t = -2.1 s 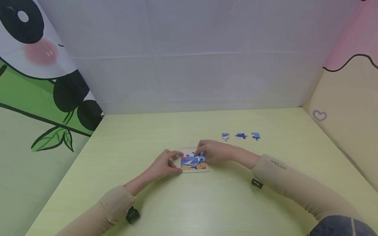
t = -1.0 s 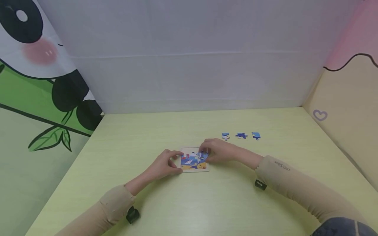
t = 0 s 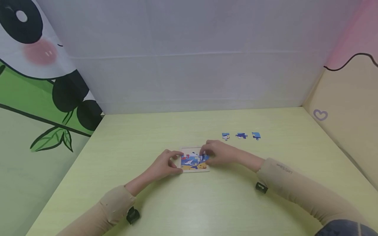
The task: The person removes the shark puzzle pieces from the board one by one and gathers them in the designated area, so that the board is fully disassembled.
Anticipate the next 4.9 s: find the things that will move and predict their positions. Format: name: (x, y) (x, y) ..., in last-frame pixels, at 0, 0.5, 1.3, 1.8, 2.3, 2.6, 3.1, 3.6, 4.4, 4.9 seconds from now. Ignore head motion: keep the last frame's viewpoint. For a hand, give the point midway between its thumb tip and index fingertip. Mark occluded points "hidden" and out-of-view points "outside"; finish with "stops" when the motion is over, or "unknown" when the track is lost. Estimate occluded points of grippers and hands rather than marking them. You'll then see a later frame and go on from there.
blue puzzle piece with shark tail: (203, 158) (207, 158) (239, 156) (257, 150) (260, 149) stops
right hand: (197, 159) (202, 157) (233, 155) (250, 149) (254, 148) (254, 148) (255, 149) (255, 149) (243, 142) (209, 143)

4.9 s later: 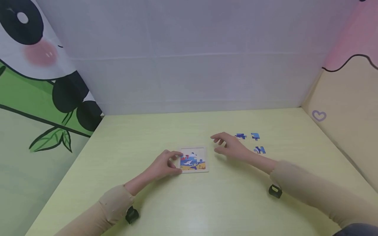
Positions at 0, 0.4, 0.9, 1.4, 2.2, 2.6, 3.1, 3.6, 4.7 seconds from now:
light blue and white puzzle piece: (193, 159) (193, 159) (193, 159) (192, 159) (193, 158) (194, 154) (208, 154) (224, 152) (245, 148)
right hand: (208, 144) (193, 152) (188, 156) (188, 158) (188, 154) (190, 152) (203, 151) (219, 150) (240, 147)

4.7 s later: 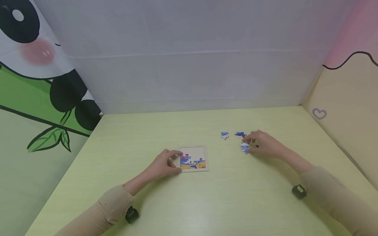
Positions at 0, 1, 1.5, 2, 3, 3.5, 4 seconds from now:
right hand: (240, 146) (239, 148) (239, 148) (239, 148) (207, 140) (185, 156) (184, 159)

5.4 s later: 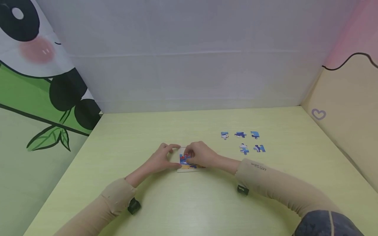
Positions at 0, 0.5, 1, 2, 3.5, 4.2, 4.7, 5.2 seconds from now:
blue and red puzzle piece: (184, 159) (185, 157) (198, 153) (224, 151) stops
right hand: (181, 158) (182, 155) (193, 151) (218, 151) stops

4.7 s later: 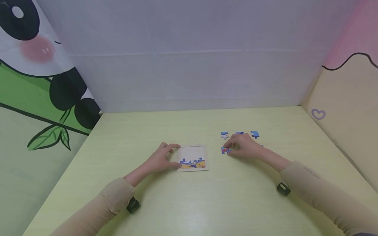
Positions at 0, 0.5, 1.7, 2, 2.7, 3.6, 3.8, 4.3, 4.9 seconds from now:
yellow and blue corner puzzle piece: (201, 164) (201, 164) (201, 164) (201, 164) (201, 164) (201, 163) (201, 163) (206, 162) (228, 169)
right hand: (220, 151) (221, 150) (208, 136) (198, 145) (194, 163) (194, 164) (194, 164) (198, 163) (221, 169)

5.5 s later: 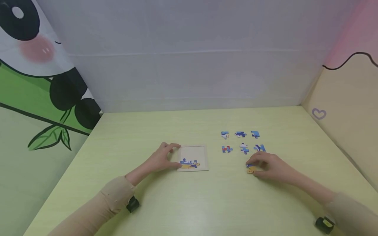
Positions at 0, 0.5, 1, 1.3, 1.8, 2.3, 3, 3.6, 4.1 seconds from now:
yellow and blue corner puzzle piece: (251, 168) (267, 166) (268, 167) (268, 168) (268, 168) (268, 167) (267, 163) stops
right hand: (244, 168) (258, 167) (259, 167) (259, 167) (259, 167) (259, 167) (249, 160) (216, 156) (194, 161)

